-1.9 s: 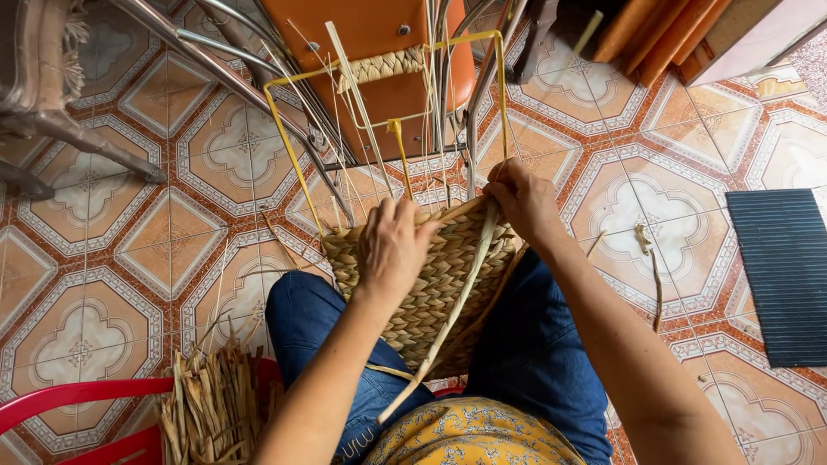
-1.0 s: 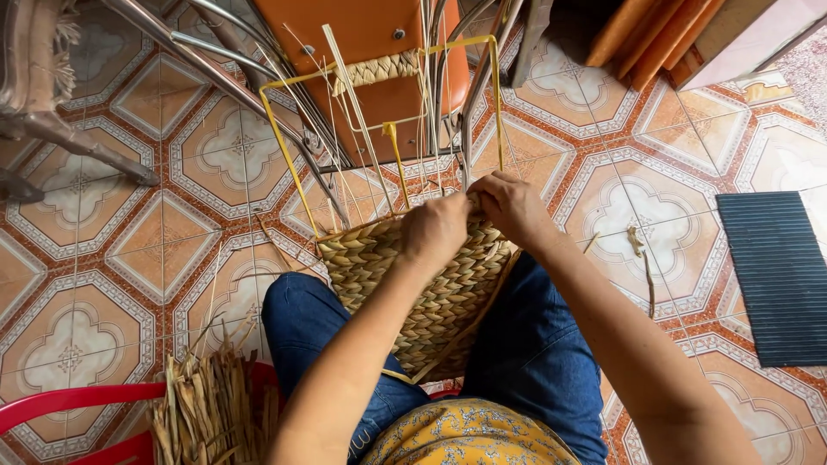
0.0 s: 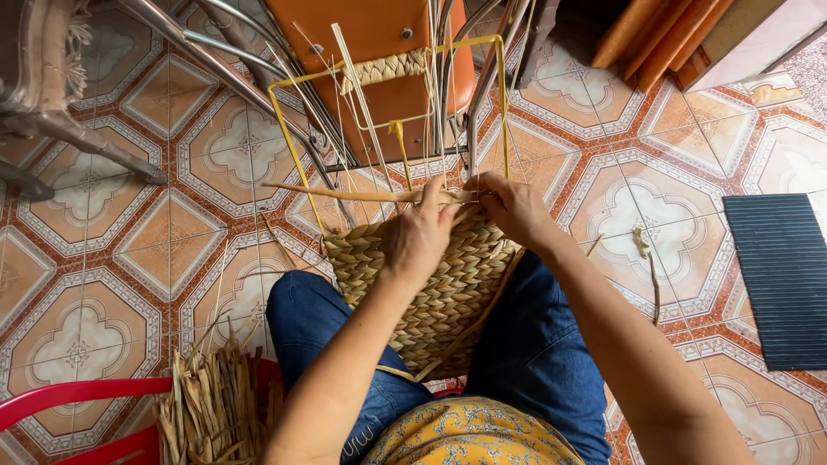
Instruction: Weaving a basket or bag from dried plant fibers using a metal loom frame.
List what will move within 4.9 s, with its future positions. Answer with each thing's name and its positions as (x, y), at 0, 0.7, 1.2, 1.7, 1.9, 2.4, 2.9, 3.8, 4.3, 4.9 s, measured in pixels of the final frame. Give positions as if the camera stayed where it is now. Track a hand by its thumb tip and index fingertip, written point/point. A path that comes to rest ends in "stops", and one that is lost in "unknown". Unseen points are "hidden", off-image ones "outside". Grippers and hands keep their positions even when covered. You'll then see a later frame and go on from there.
left hand: (453, 204)/(445, 191) (445, 218)/(441, 213) (458, 199)/(458, 189) (434, 211)/(421, 205) (409, 222)/(410, 223) (470, 319)/(465, 305) (459, 302)/(456, 297) (396, 231)/(411, 233) (432, 200)/(430, 195) (469, 199)/(461, 202)
right hand: (479, 194)/(472, 189) (482, 186)/(477, 177) (473, 193)/(473, 186) (463, 198)/(460, 195) (464, 194)/(467, 190) (508, 181)/(500, 172) (533, 227)/(523, 222) (443, 286)/(442, 273) (474, 195)/(479, 192) (481, 222)/(484, 218)

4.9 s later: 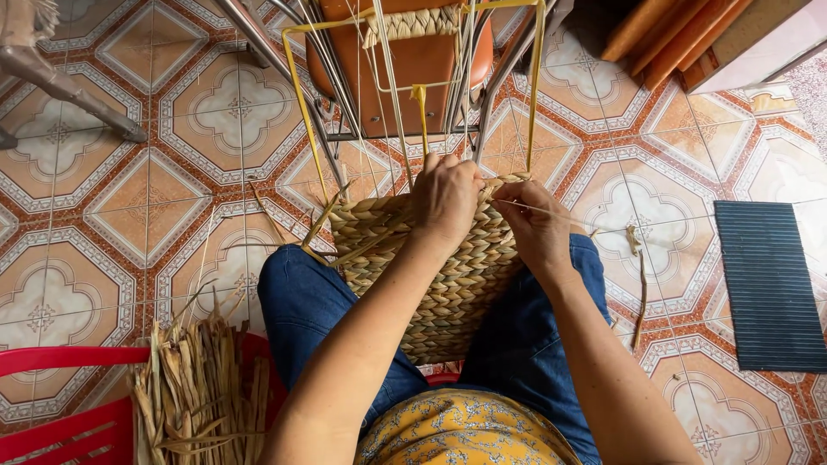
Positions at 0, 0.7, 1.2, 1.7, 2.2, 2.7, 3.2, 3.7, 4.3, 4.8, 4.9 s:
left hand: (481, 180)/(473, 182) (451, 195)/(445, 191) (465, 171)/(470, 162) (413, 181)/(413, 176) (426, 198)/(424, 195) (440, 192)/(443, 177) (418, 175)/(441, 169) (416, 194)/(410, 192) (429, 165)/(417, 165) (453, 189)/(446, 193) (454, 191)/(449, 192)
right hand: (496, 202)/(499, 198) (473, 186)/(469, 170) (480, 170)/(480, 163) (463, 176)/(461, 167) (466, 177)/(459, 165) (455, 178)/(459, 171) (455, 174)/(452, 172) (450, 177)/(451, 173) (451, 186)/(452, 181) (461, 181)/(459, 173) (460, 179)/(458, 170)

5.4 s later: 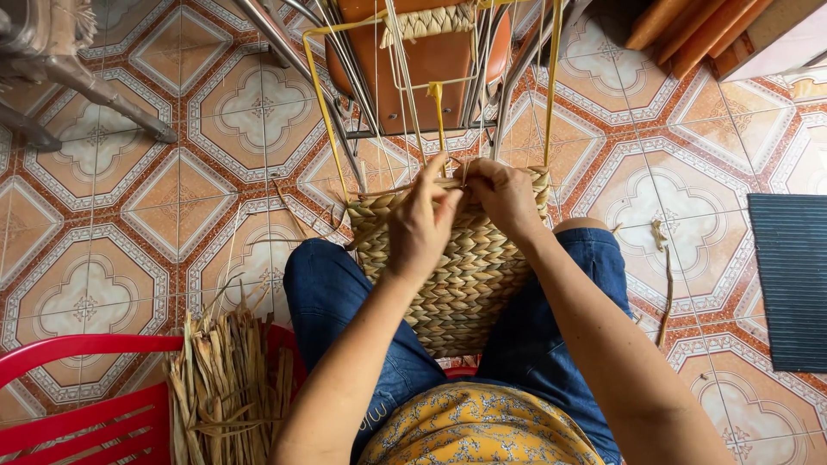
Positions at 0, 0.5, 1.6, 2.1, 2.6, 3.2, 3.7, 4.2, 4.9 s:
left hand: (460, 191)/(448, 164) (437, 216)/(447, 184) (443, 160)/(435, 131) (400, 181)/(409, 181) (429, 226)/(414, 230) (426, 181)/(431, 172) (376, 192)/(410, 183) (418, 205)/(407, 192) (204, 283)/(186, 270)
right hand: (470, 178)/(463, 172) (480, 156)/(480, 154) (455, 166)/(461, 177) (466, 172)/(458, 162) (462, 184)/(454, 171) (448, 178)/(449, 169) (436, 181)/(439, 178) (440, 182)/(446, 179) (444, 173)/(447, 174)

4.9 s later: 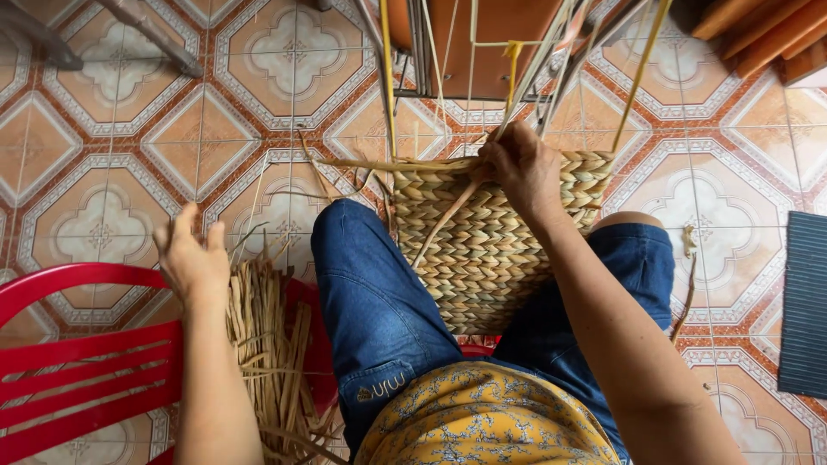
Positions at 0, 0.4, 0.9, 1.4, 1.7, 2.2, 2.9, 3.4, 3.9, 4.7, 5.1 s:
dried fiber strand: hidden hidden (236, 285) (247, 263) (279, 259) (364, 211) (370, 188) (344, 182) (359, 185) (359, 194) (351, 124)
left hand: (225, 228)/(208, 212) (276, 279)/(261, 273) (264, 277)/(250, 273) (254, 260)/(256, 259) (306, 201)/(309, 187) (470, 161)/(466, 158) (481, 184)/(471, 154) (453, 136)/(438, 136) (463, 156)/(465, 157) (431, 168)/(430, 145) (437, 167)/(411, 164)
right hand: (491, 143)/(495, 145) (492, 144)/(494, 146) (492, 146)/(496, 147) (495, 144)/(498, 146) (501, 142)/(502, 142) (513, 165)/(512, 161) (492, 127)/(496, 130) (461, 148)/(468, 147) (471, 142)/(470, 138) (473, 146)/(469, 137) (451, 144)/(459, 143)

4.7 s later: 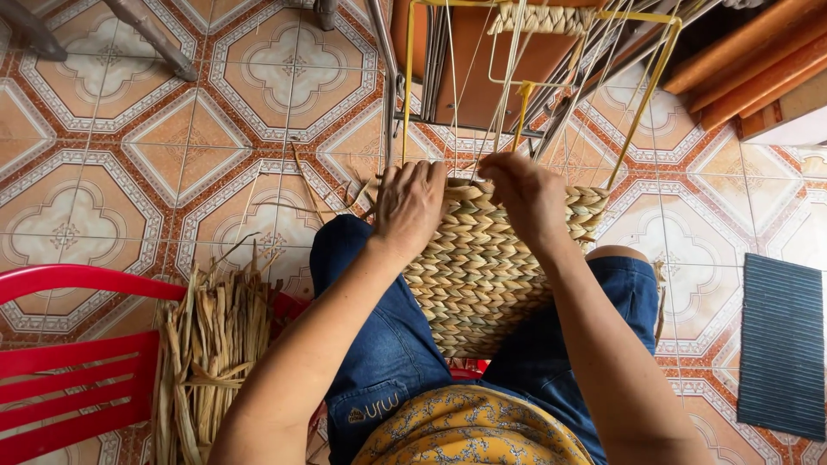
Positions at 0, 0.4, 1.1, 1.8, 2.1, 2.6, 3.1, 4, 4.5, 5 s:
dried fiber strand: (362, 211) (366, 143) (351, 127) (366, 178) (318, 196) hidden hidden hidden hidden hidden
left hand: (434, 190)/(435, 167) (453, 192)/(428, 188) (409, 148)/(433, 141) (389, 174)/(328, 139) (427, 177)/(416, 151) (421, 200)/(424, 185) (428, 164)/(424, 154) (383, 185)/(375, 179) (217, 343)/(207, 338) (204, 325)/(197, 322)
right hand: (483, 172)/(478, 163) (458, 168)/(465, 168) (459, 171)/(455, 165) (459, 177)/(453, 169) (456, 175)/(459, 167) (477, 161)/(473, 154) (451, 170)/(452, 170) (442, 164)/(447, 164) stops

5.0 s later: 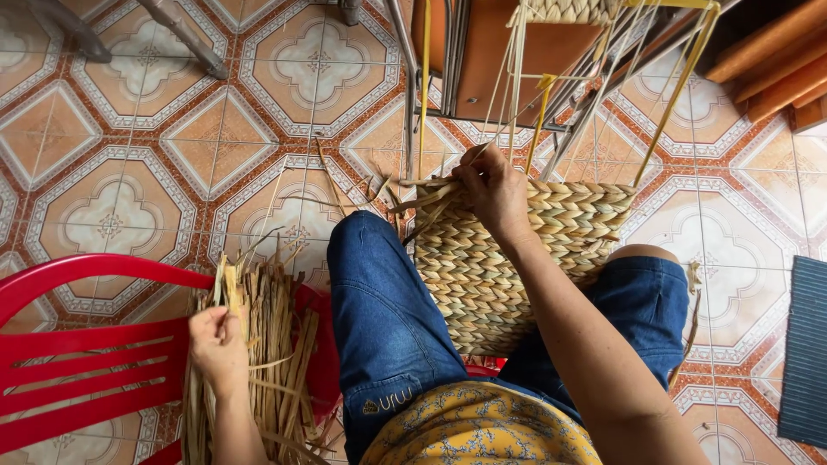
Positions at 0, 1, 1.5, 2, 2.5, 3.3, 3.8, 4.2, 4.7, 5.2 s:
dried fiber strand: (235, 316) (337, 246) (346, 234) (350, 229) (352, 231) (373, 219) (377, 193) (411, 164) (394, 116) (379, 108)
left hand: (230, 314)/(224, 310) (427, 181)/(430, 174) (438, 180)/(442, 182) (453, 184)/(454, 180) (451, 182)/(446, 178) (453, 184)/(447, 182) (438, 190)/(433, 173) (423, 168)/(411, 151) (412, 153)/(407, 138) (438, 191)/(431, 175)
right hand: (461, 166)/(467, 164) (476, 170)/(477, 162) (476, 178)/(479, 160) (473, 175)/(467, 169) (475, 178)/(476, 179) (461, 193)/(466, 192) (482, 147)/(482, 151) (444, 172)/(448, 167) (452, 166)/(455, 158) (459, 161)/(458, 159)

